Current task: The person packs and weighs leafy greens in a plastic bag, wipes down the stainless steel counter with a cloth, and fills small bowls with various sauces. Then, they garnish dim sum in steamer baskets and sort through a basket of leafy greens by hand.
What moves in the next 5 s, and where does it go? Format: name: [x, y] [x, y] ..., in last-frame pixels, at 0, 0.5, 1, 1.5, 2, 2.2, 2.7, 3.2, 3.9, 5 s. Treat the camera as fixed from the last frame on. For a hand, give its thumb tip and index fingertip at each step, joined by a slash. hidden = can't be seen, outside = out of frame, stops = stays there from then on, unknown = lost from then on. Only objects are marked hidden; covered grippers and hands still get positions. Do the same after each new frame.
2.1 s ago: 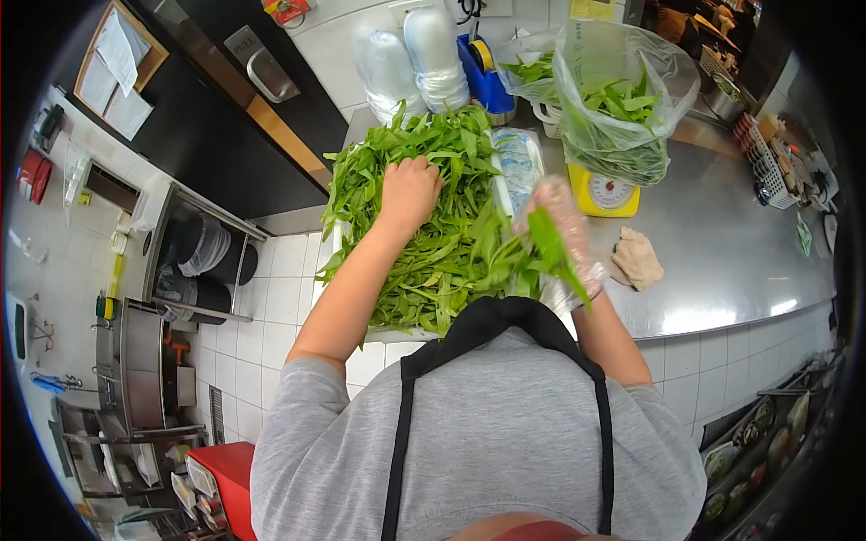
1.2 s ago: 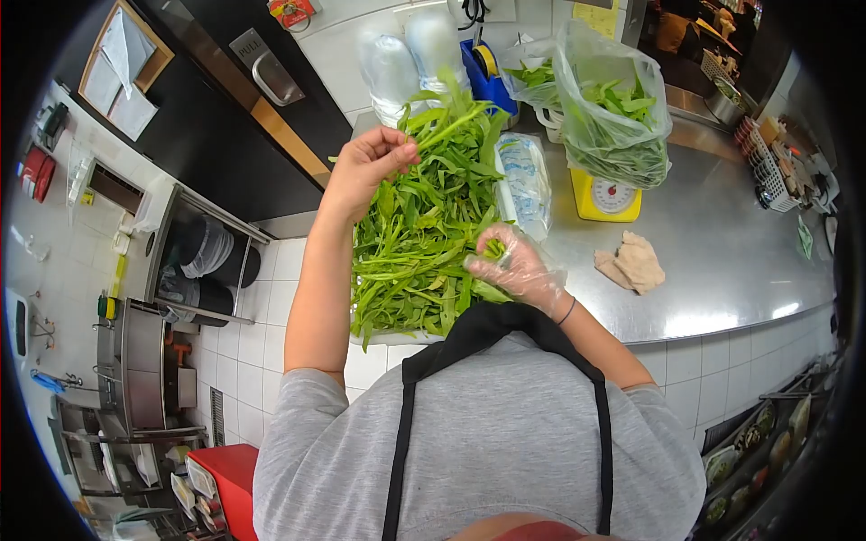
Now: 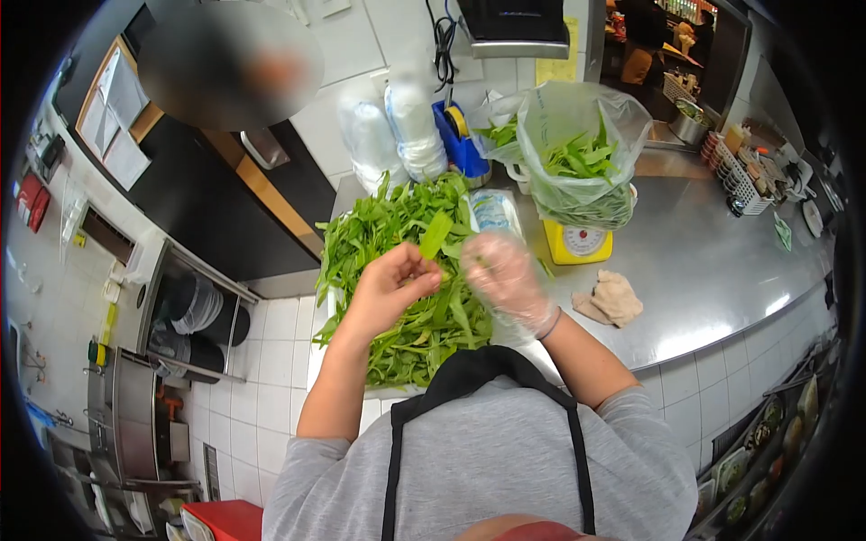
bunch of leafy greens: [467, 291] [633, 272] [619, 131] [577, 164] hidden hidden hidden hidden hidden hidden
clear plastic bag of greens: [582, 156] [582, 156] [587, 175] [590, 162] [593, 156] [591, 155] [580, 149] stops
white order ticket: hidden hidden hidden hidden hidden hidden hidden outside [620, 3] outside
white order ticket: hidden hidden hidden hidden hidden hidden hidden hidden outside [596, 135]
left hand: [439, 276]/[430, 274] [523, 193]/[529, 166] [554, 144]/[551, 92] [573, 126]/[574, 70] [596, 93]/[581, 54] [582, 83]/[582, 42] [572, 87]/[559, 47] [473, 96]/[451, 34] outside [618, 171]/[593, 151]
right hand: [468, 266]/[469, 251] [687, 209]/[670, 199] [688, 76]/[669, 63] [558, 153]/[559, 140] [606, 159]/[599, 150] [607, 155]/[598, 146] outside outside [651, 2]/outside outside

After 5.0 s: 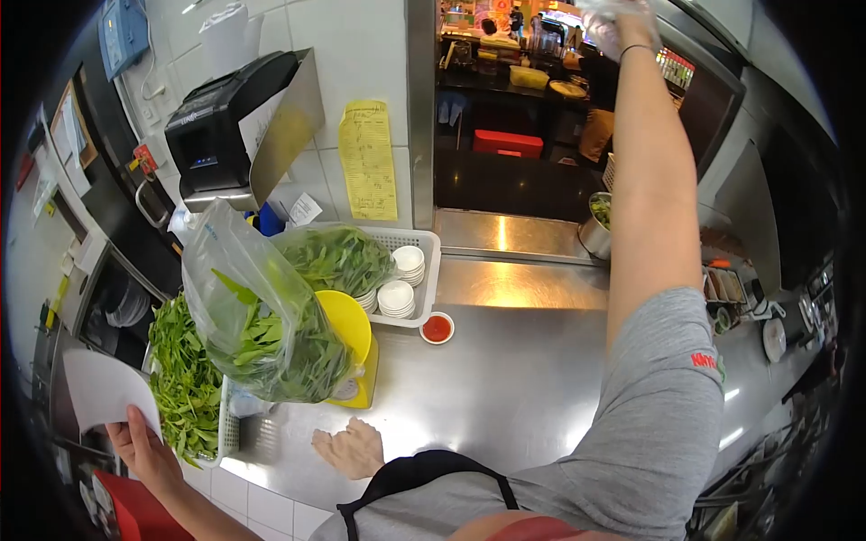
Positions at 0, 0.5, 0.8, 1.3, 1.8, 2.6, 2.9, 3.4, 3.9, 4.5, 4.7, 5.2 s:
white order ticket: [108, 390] [284, 391] [454, 474] outside hidden hidden hidden hidden hidden hidden hidden hidden
left hand: [128, 413]/[121, 393] [268, 405]/[257, 385] [447, 468]/[456, 458] outside outside outside outside outside outside outside outside unknown
right hand: [612, 11]/[612, 5] [627, 233]/[612, 236] [544, 470]/[534, 458] outside unknown

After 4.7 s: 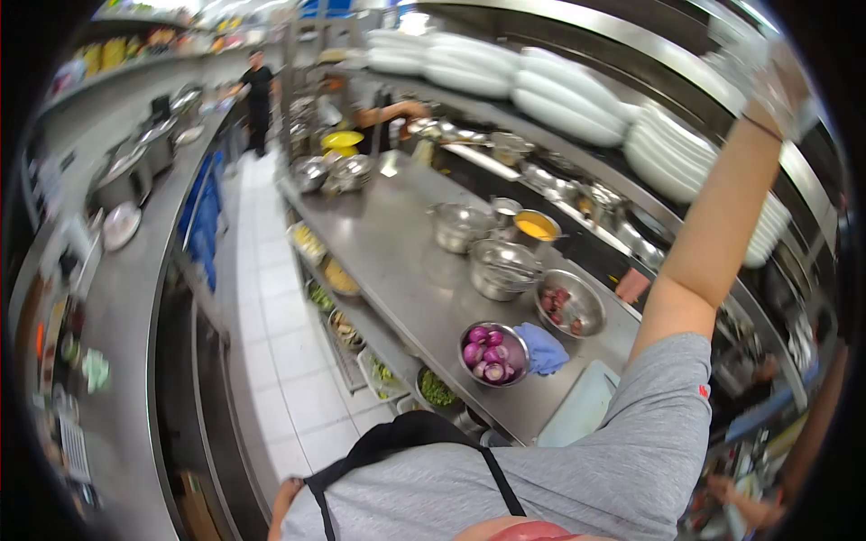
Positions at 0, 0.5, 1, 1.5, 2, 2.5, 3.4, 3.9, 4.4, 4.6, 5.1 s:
green cleaning cloth: [95, 369] [95, 369] [95, 369] [95, 369] [84, 394] [100, 413] [92, 440] [101, 450] [111, 440] [87, 376] [93, 478]
left hand: [309, 475]/[307, 476] [202, 468]/[176, 426] unknown

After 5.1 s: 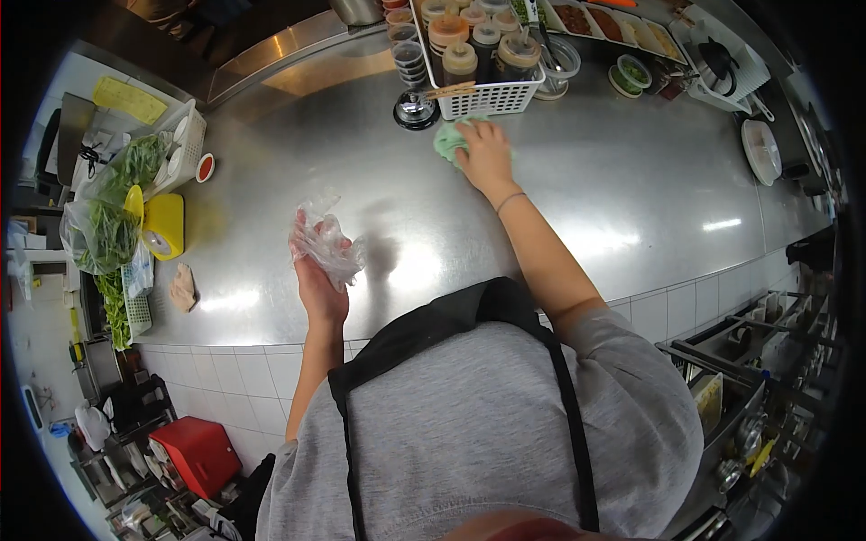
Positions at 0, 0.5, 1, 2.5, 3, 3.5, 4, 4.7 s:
clear disposable glove: [326, 241] [328, 245] [325, 246] [281, 277] [218, 325] [171, 346] [170, 325] [174, 300]
green cleaning cloth: [456, 139] [593, 83] stops
wooden clothespins: [452, 91] [452, 91] [419, 80] outside hidden hidden hidden hidden
small white sauce bowl: hidden hidden hidden hidden hidden hidden [167, 162] [246, 217]
left hand: [291, 242]/[302, 214] [289, 245]/[301, 219] [290, 247]/[299, 221] [251, 282]/[255, 258] [195, 329]/[199, 309] [160, 356]/[160, 341] [156, 329]/[158, 315] [160, 306]/[163, 287]
right hand: [464, 145]/[461, 127] [602, 78]/[604, 68] [437, 89]/[422, 69] outside [177, 154]/[177, 142] [175, 176]/[170, 155] [164, 179]/[161, 157] [236, 223]/[232, 190]

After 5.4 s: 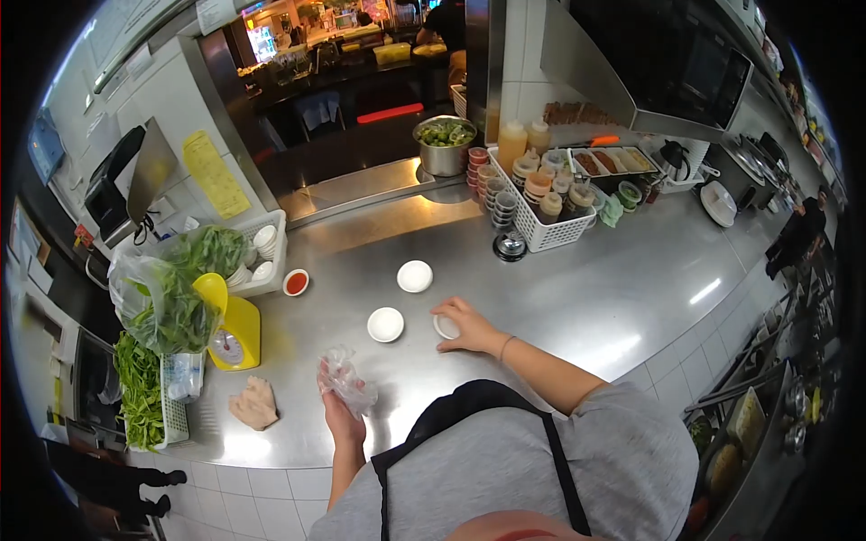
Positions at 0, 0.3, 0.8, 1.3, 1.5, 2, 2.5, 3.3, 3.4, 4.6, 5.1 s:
clear disposable glove: [348, 380] [362, 374] [350, 394] [353, 389] [347, 395] [360, 380] [352, 393] [341, 398] [341, 398] [339, 396] [359, 391]
large orange sauce squeeze bottle: [511, 143] [511, 143] [507, 145] [564, 143] [629, 172] [582, 260] [546, 278] [502, 319] [501, 316] [502, 304] [509, 287]
left hand: [322, 384]/[323, 362] [337, 376]/[337, 353] [322, 396]/[321, 377] [326, 393]/[327, 369] [320, 397]/[324, 374] [333, 378]/[340, 355] [327, 392]/[330, 370] [316, 400]/[319, 376] [317, 399]/[317, 376] [313, 398]/[315, 377] [333, 391]/[333, 369]
right hand: [441, 347]/[435, 310] [480, 181]/[492, 156] [498, 142]/[512, 121] [577, 98]/[607, 74] [686, 182]/[682, 173] [605, 228]/[631, 216] [539, 266]/[580, 242] [500, 338]/[482, 306] [500, 335]/[481, 303] [499, 321]/[476, 295] [512, 295]/[488, 254]

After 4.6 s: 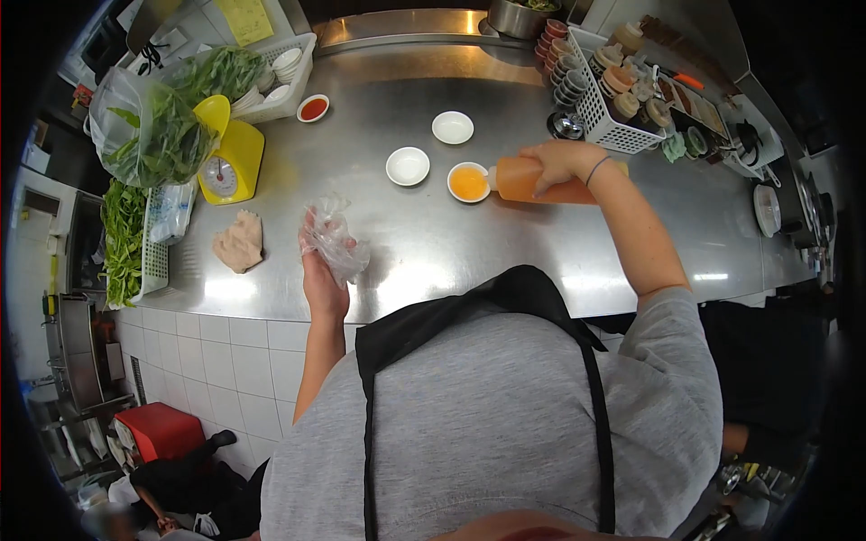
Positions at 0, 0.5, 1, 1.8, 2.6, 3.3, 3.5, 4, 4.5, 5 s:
clear disposable glove: [336, 239] [361, 236] [382, 246] [384, 239] [380, 262] [373, 246] [361, 241] [334, 257] [331, 260] [318, 277]
large orange sauce squeeze bottle: [548, 181] [566, 164] [619, 6] [598, 32] stops
small dark sauce squeeze bottle: hidden hidden hidden [640, 67] [623, 55] [657, 44] [583, 113] [519, 127] [488, 123] [482, 110]
left hand: [303, 238]/[311, 212] [330, 231]/[336, 205] [353, 238]/[355, 215] [359, 229]/[360, 211] [351, 254]/[350, 234] [347, 239]/[346, 219] [332, 232]/[337, 207] [304, 254]/[311, 228] [300, 261]/[307, 235] [285, 279]/[290, 253]
right hand: [542, 198]/[522, 162] [573, 174]/[555, 119] outside [651, 102]/[651, 93] [616, 58]/[614, 52] [661, 41]/[679, 17] [585, 112]/[594, 71] [507, 132]/[522, 104] [505, 139]/[490, 111] [500, 124]/[486, 105]

